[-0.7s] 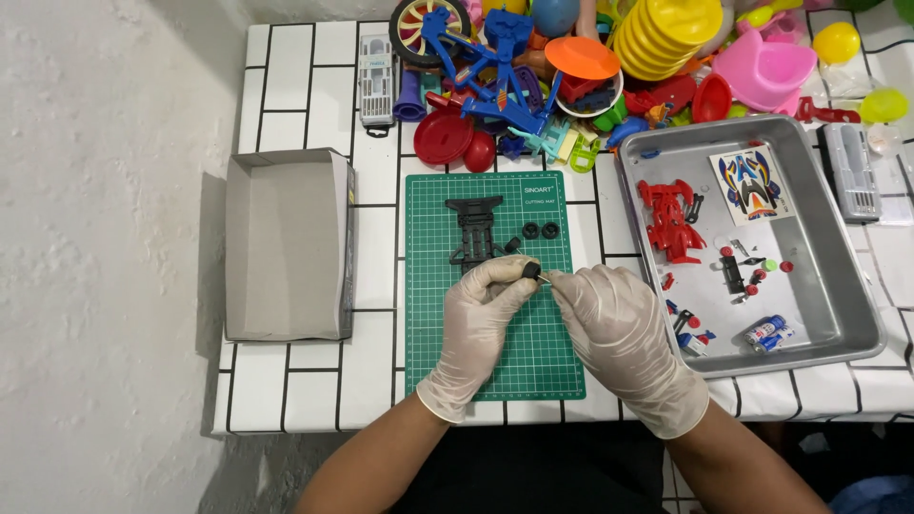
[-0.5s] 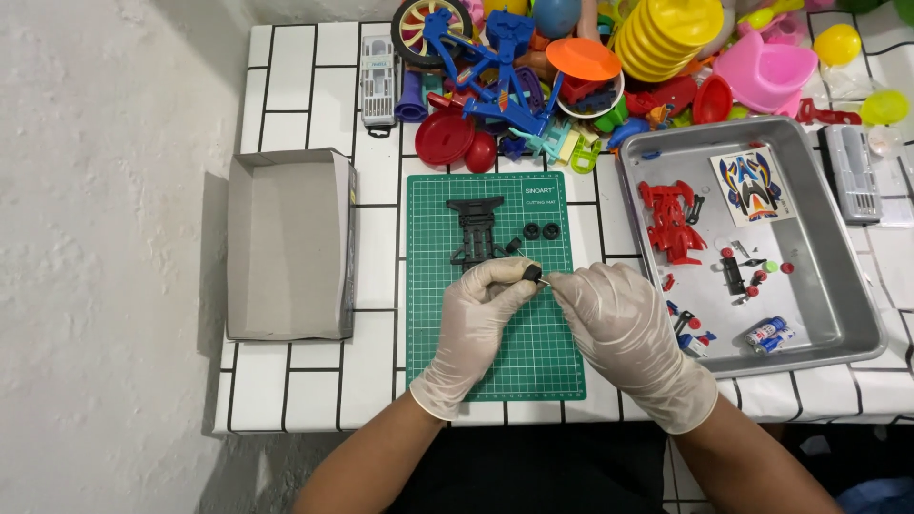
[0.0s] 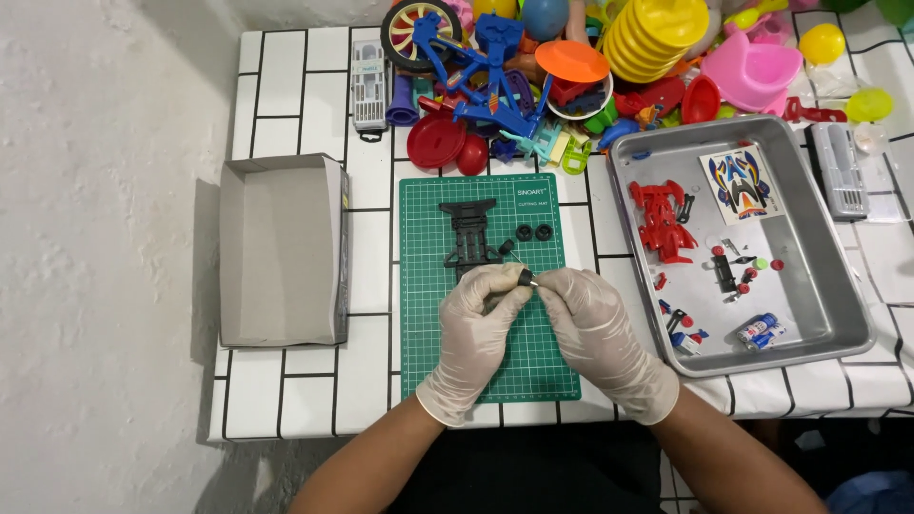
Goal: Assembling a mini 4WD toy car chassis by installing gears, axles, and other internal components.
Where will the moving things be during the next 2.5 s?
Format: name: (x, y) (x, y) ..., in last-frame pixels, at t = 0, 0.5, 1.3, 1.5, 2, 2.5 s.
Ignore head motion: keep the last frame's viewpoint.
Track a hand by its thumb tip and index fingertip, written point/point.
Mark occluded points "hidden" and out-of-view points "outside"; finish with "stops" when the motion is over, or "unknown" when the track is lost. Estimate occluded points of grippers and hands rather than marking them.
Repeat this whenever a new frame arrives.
black wheel with metal axle: (526, 277) (518, 289) (539, 206) (530, 206) (521, 211) (521, 211)
left hand: (530, 289)/(522, 279) (515, 291)/(520, 270) (472, 209)/(476, 197) (492, 231)/(490, 221) (504, 234)/(498, 214) (502, 239)/(498, 215)
right hand: (543, 285)/(534, 285) (542, 296)/(535, 276) (546, 205)/(546, 200) (536, 204)/(536, 199) (534, 244)/(522, 233) (517, 245)/(512, 236)

